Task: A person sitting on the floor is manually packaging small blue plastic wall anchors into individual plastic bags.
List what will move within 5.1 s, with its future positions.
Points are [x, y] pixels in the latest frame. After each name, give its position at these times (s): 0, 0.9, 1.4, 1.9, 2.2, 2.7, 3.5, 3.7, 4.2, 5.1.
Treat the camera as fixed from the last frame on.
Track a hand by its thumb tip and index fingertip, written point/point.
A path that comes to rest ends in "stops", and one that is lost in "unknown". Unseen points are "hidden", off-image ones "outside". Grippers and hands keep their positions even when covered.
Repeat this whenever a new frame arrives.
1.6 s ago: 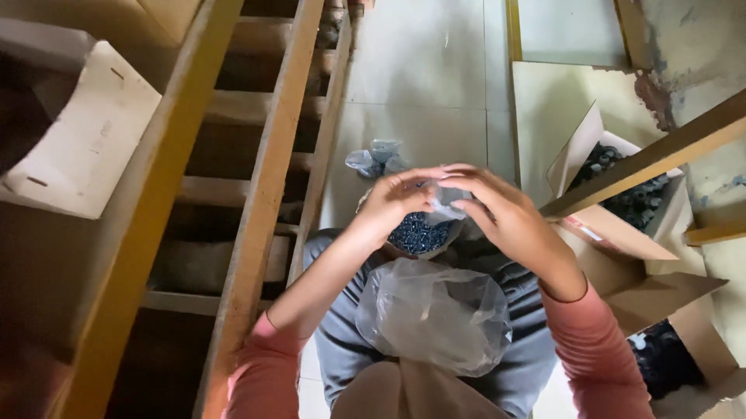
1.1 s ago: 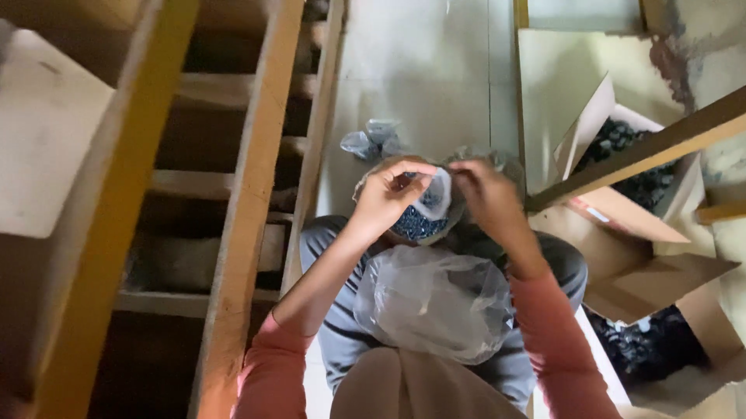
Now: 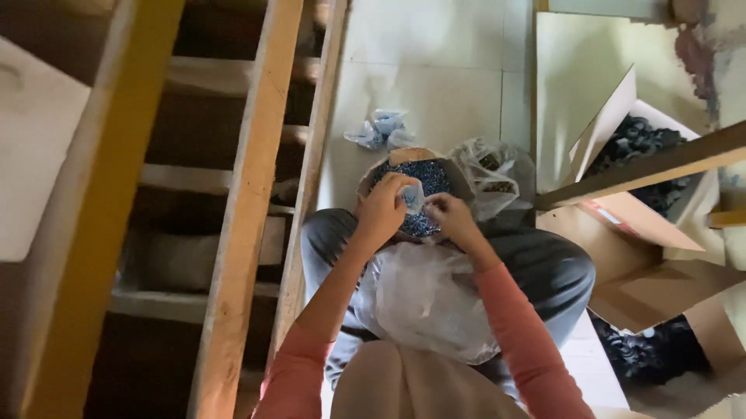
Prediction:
small clear plastic bag: [411, 198] [444, 206] [443, 212] [454, 214] [457, 214] [449, 217] [443, 200] [434, 192] [422, 180] [417, 185]
handful of blue wall anchors: [429, 206] [457, 188] [454, 204] hidden hidden hidden hidden hidden hidden hidden
left hand: [399, 196]/[417, 181] [432, 203]/[444, 180] [434, 207]/[446, 184] [444, 214]/[456, 186] [446, 212]/[459, 185] [441, 210]/[450, 182] [433, 201]/[445, 174] [422, 191]/[434, 168] [409, 183]/[419, 162] [406, 188]/[415, 164]
right hand: [426, 211]/[423, 203] [463, 188]/[454, 191] [449, 202]/[439, 190] [457, 215]/[455, 204] [473, 204]/[461, 192] [466, 209]/[448, 209] [466, 170]/[452, 148] [450, 172]/[442, 162] [412, 221]/[408, 198] [461, 185]/[456, 182]

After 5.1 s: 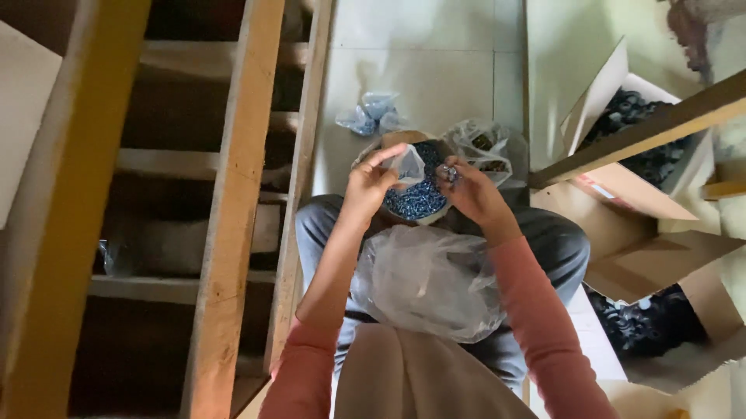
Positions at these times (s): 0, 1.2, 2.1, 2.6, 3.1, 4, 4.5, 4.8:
small clear plastic bag: [407, 166] [421, 182] stops
handful of blue wall anchors: [449, 173] [435, 172] [439, 174] [436, 173] [433, 172] [426, 183] [428, 171] [432, 164]
left hand: [396, 169]/[404, 144] [412, 181]/[418, 159] [410, 184]/[417, 161] stops
right hand: [453, 165]/[448, 162] [434, 168]/[409, 159] [435, 164]/[417, 151] [427, 160]/[409, 166] [433, 163]/[418, 163] [426, 178]/[417, 164] [432, 169]/[426, 168] [451, 167]/[428, 155]

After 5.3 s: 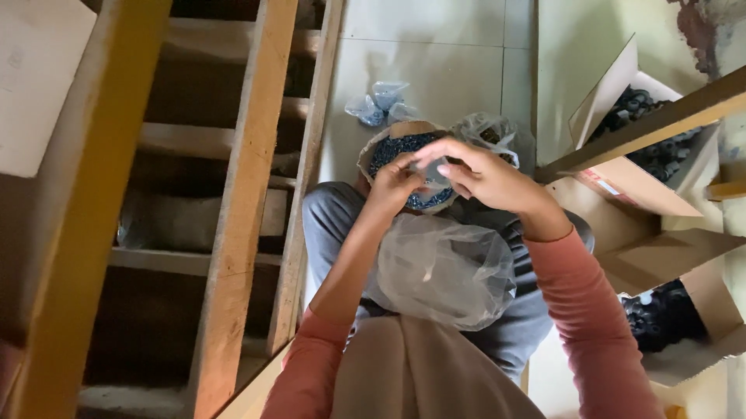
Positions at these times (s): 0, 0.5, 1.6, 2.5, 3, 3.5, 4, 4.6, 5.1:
small clear plastic bag: [434, 176] [433, 176] [417, 152] [418, 163] [421, 170] [423, 171] [426, 172] stops
handful of blue wall anchors: hidden hidden hidden [458, 162] [435, 160] [436, 156] [454, 153] [443, 158] [455, 149]
left hand: [422, 177]/[428, 156] [421, 174]/[429, 154] [405, 155]/[411, 132] [406, 166]/[414, 140] [413, 171]/[420, 145] [412, 171]/[423, 147] [414, 173]/[424, 151] stops
right hand: [441, 163]/[417, 155] [439, 157]/[417, 129] [422, 206]/[421, 207] [463, 156]/[454, 155] [434, 161]/[428, 154] [437, 154]/[435, 149] [460, 149]/[437, 138] [437, 158]/[431, 143] [458, 158]/[442, 123]

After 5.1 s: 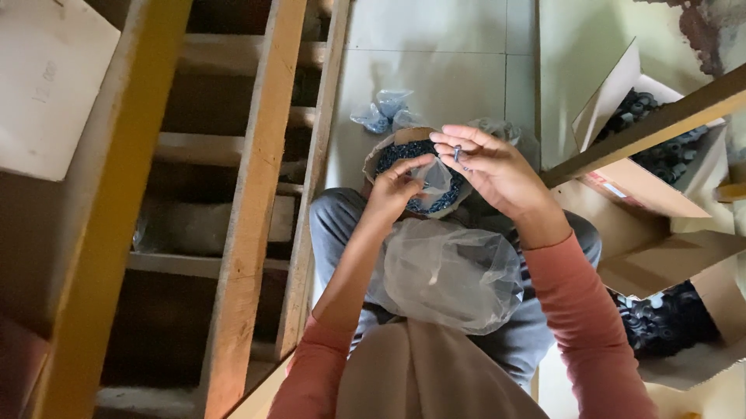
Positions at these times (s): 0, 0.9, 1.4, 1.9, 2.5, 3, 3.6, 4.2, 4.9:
small clear plastic bag: [434, 179] [437, 180] [426, 171] [415, 159] [413, 163] [423, 170] [430, 176] stops
handful of blue wall anchors: hidden hidden hidden hidden [431, 195] [454, 160] [442, 162] stops
left hand: [422, 179]/[431, 155] [426, 181]/[434, 158] [416, 174]/[423, 152] [405, 163]/[411, 142] [402, 166]/[407, 144] [410, 172]/[418, 148] [420, 176]/[428, 153] stops
right hand: [460, 162]/[444, 127] [448, 161]/[438, 133] [449, 155]/[439, 142] [423, 239]/[414, 194] [428, 201]/[426, 194] [462, 156]/[455, 153] [441, 162]/[435, 162] [438, 157]/[432, 156] [438, 167]/[432, 160]

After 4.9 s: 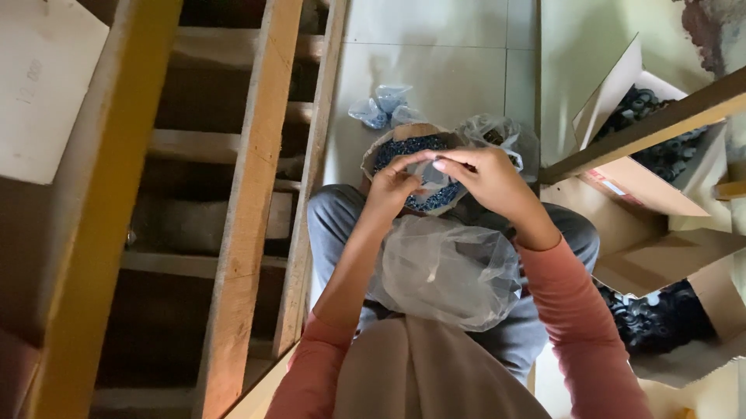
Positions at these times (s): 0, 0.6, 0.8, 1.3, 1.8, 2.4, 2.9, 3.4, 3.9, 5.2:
small clear plastic bag: [431, 176] [432, 174] [432, 176] [432, 175] [429, 176] [423, 161] [421, 162] [418, 160] [420, 172] [432, 180]
handful of blue wall anchors: hidden hidden hidden hidden hidden hidden hidden [441, 180] [467, 156] hidden
left hand: [421, 177]/[430, 153] [421, 176]/[430, 154] [421, 176]/[429, 154] [421, 175]/[428, 155] [419, 177]/[427, 158] [411, 165]/[418, 143] [410, 167]/[415, 144] [407, 166]/[414, 141] [408, 177]/[417, 150] [420, 183]/[427, 162]
right hand: [439, 165]/[433, 158] [454, 159]/[440, 154] [444, 162]/[433, 153] [447, 160]/[429, 150] [436, 167]/[424, 150] [419, 195]/[430, 176] [424, 202]/[425, 182] [434, 182]/[435, 178] [476, 154]/[465, 150] [439, 157]/[423, 153]

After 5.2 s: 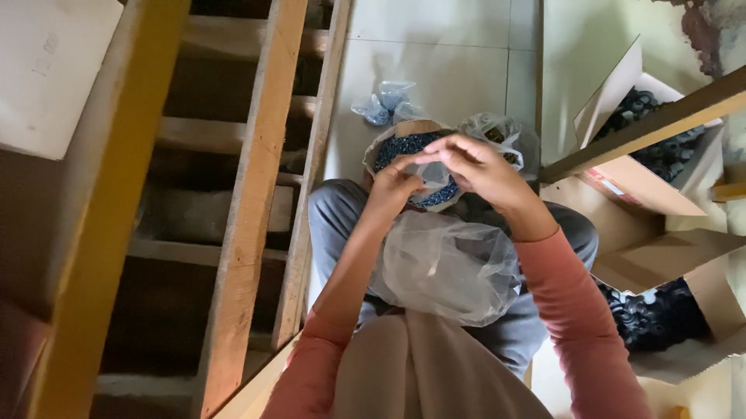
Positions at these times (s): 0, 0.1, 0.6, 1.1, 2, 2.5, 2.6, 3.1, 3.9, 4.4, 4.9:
small clear plastic bag: [432, 176] [432, 179] [436, 176] [434, 177] [425, 162] [415, 168] [412, 170] [416, 174] [421, 175] [433, 177] [437, 179]
left hand: [420, 178]/[428, 157] [422, 178]/[426, 157] [424, 177]/[434, 154] [421, 180]/[432, 156] [415, 167]/[423, 144] [408, 166]/[417, 150] [404, 165]/[415, 149] [408, 160]/[415, 158] [415, 176]/[422, 159] [428, 179]/[437, 154] [429, 185]/[440, 159]
right hand: [441, 151]/[425, 147] [429, 164]/[415, 149] [466, 154]/[445, 121] [456, 161]/[434, 119] [442, 151]/[433, 135] [430, 197]/[429, 178] [428, 196]/[428, 180] [421, 204]/[423, 197] [463, 158]/[468, 164] [443, 158]/[440, 163] [461, 160]/[456, 164]

